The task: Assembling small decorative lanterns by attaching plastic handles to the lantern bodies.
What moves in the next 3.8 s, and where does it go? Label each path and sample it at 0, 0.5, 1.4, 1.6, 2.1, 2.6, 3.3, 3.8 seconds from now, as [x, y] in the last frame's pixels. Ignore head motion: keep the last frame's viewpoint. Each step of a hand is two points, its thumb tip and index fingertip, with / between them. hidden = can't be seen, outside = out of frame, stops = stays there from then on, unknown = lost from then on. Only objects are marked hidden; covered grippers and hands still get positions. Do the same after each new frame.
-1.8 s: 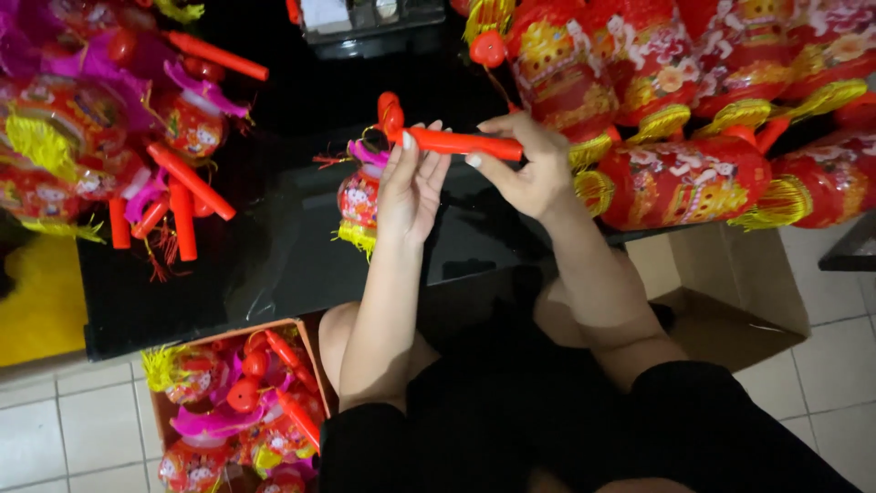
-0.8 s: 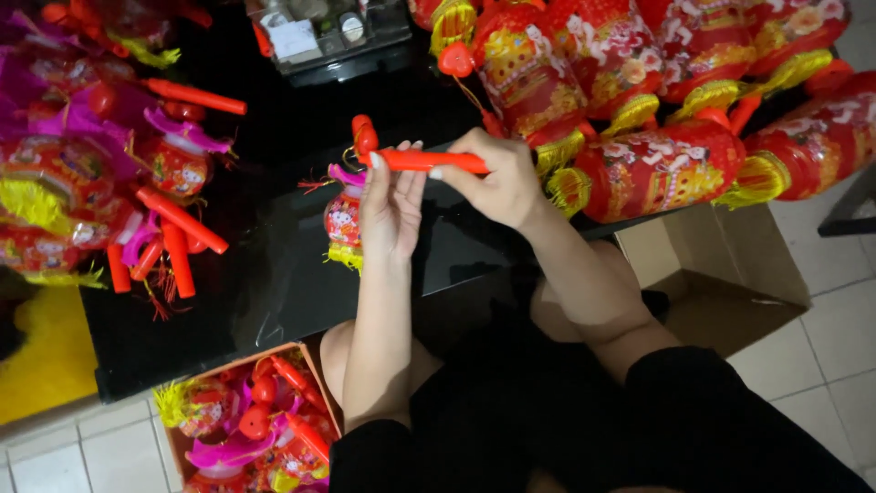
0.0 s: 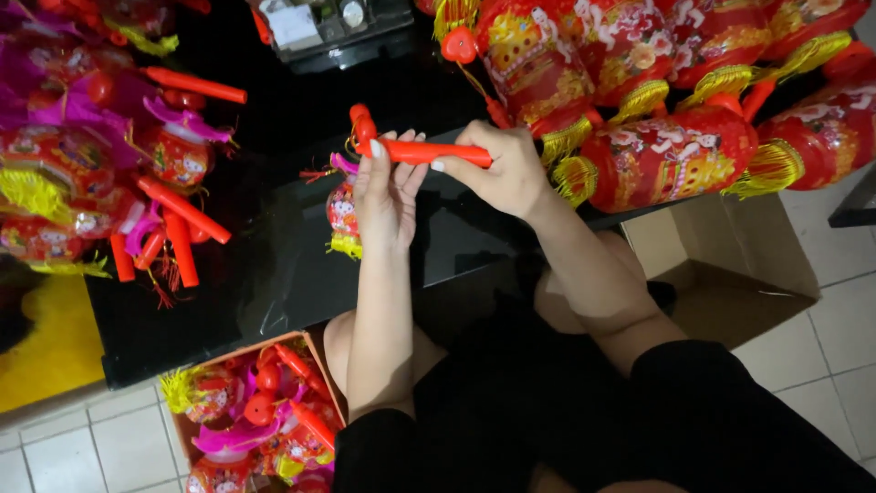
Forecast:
small red lantern with magenta roof and yellow tassel: [344, 208] [341, 211] [361, 210] [356, 210] [353, 226] [355, 225] [349, 225] [338, 229]
red plastic handle tube: [438, 153] [413, 195] [476, 134] [513, 124] [427, 167] [436, 157] [451, 139] [493, 178]
blue and white battery: hidden [372, 162] [429, 211] [414, 185] hidden hidden hidden [450, 160]
blue and white battery: hidden hidden [435, 195] [423, 190] hidden hidden hidden [478, 131]
left hand: [374, 146]/[392, 135] [351, 148]/[376, 147] [428, 152]/[458, 177] [403, 146]/[425, 153] [392, 149]/[414, 152] [395, 145]/[412, 143] [420, 148]/[423, 129] [390, 152]/[399, 143]
right hand: [440, 158]/[456, 156] [416, 198]/[401, 202] [489, 120]/[482, 107] [517, 105]/[497, 116] [417, 184]/[425, 164] [430, 172]/[428, 150] [449, 160]/[459, 116] [485, 183]/[463, 149]

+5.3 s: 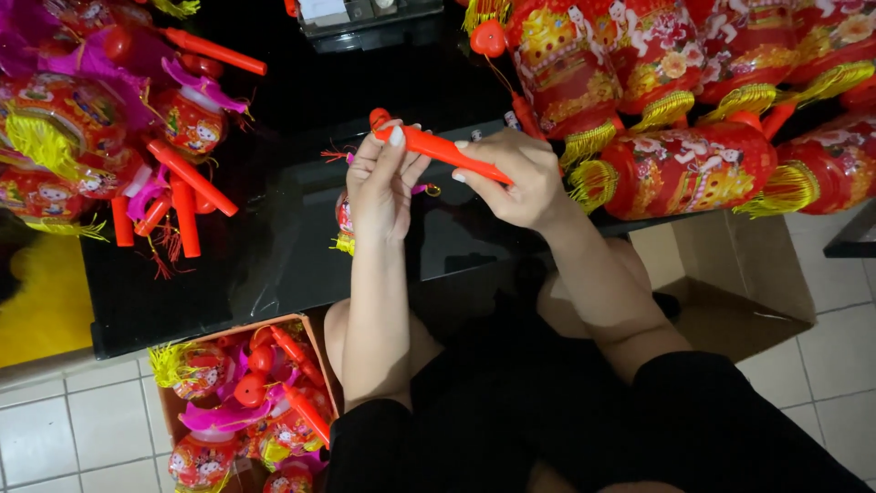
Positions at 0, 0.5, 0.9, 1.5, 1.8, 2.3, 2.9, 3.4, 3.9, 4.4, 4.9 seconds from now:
left hand: [398, 136]/[401, 122] [402, 137]/[405, 117] [406, 138]/[401, 115] [408, 140]/[396, 115] [408, 137]/[394, 114] [422, 143]/[405, 114] [437, 152]/[419, 118] [437, 150]/[419, 119] [445, 150]/[425, 119] stops
right hand: [457, 167]/[460, 148] [464, 161]/[470, 140] [467, 158]/[481, 123] [477, 149]/[482, 143] [460, 153]/[465, 136] [454, 159]/[456, 141] [465, 152]/[453, 167] [451, 164]/[446, 155] [447, 163]/[457, 169] stops

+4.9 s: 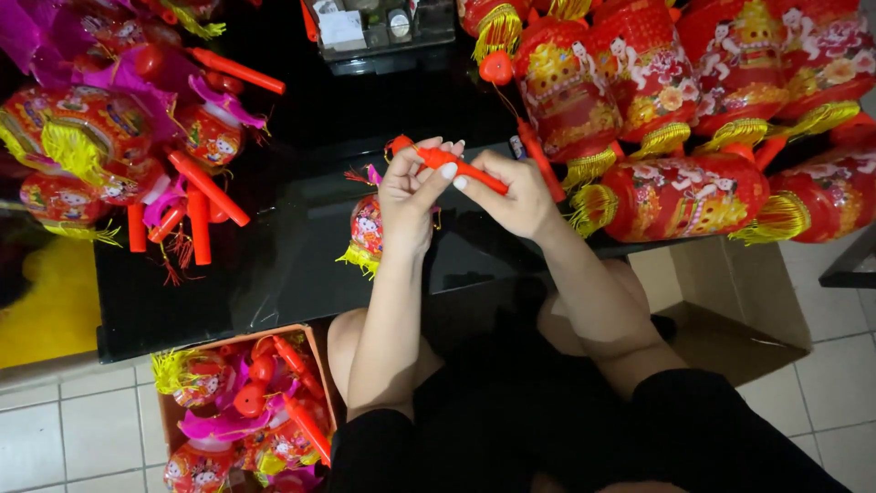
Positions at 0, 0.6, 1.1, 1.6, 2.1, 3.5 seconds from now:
small red lantern with magenta roof and yellow tassel: [367, 222] [451, 182] [445, 169] [408, 210] [214, 409] [285, 388]
red plastic handle tube: [472, 173] [499, 172] [554, 147] [445, 207] [255, 358] [326, 441]
left hand: [455, 167]/[438, 141] [440, 220]/[383, 128] [466, 200]/[443, 154] [414, 219]/[403, 177] [211, 426]/[180, 424] [181, 100]/[118, 79]
right hand: [462, 181]/[467, 188] [501, 188]/[484, 175] [587, 128]/[516, 94] [468, 170]/[449, 172] [236, 371]/[237, 353] [452, 260]/[439, 253]

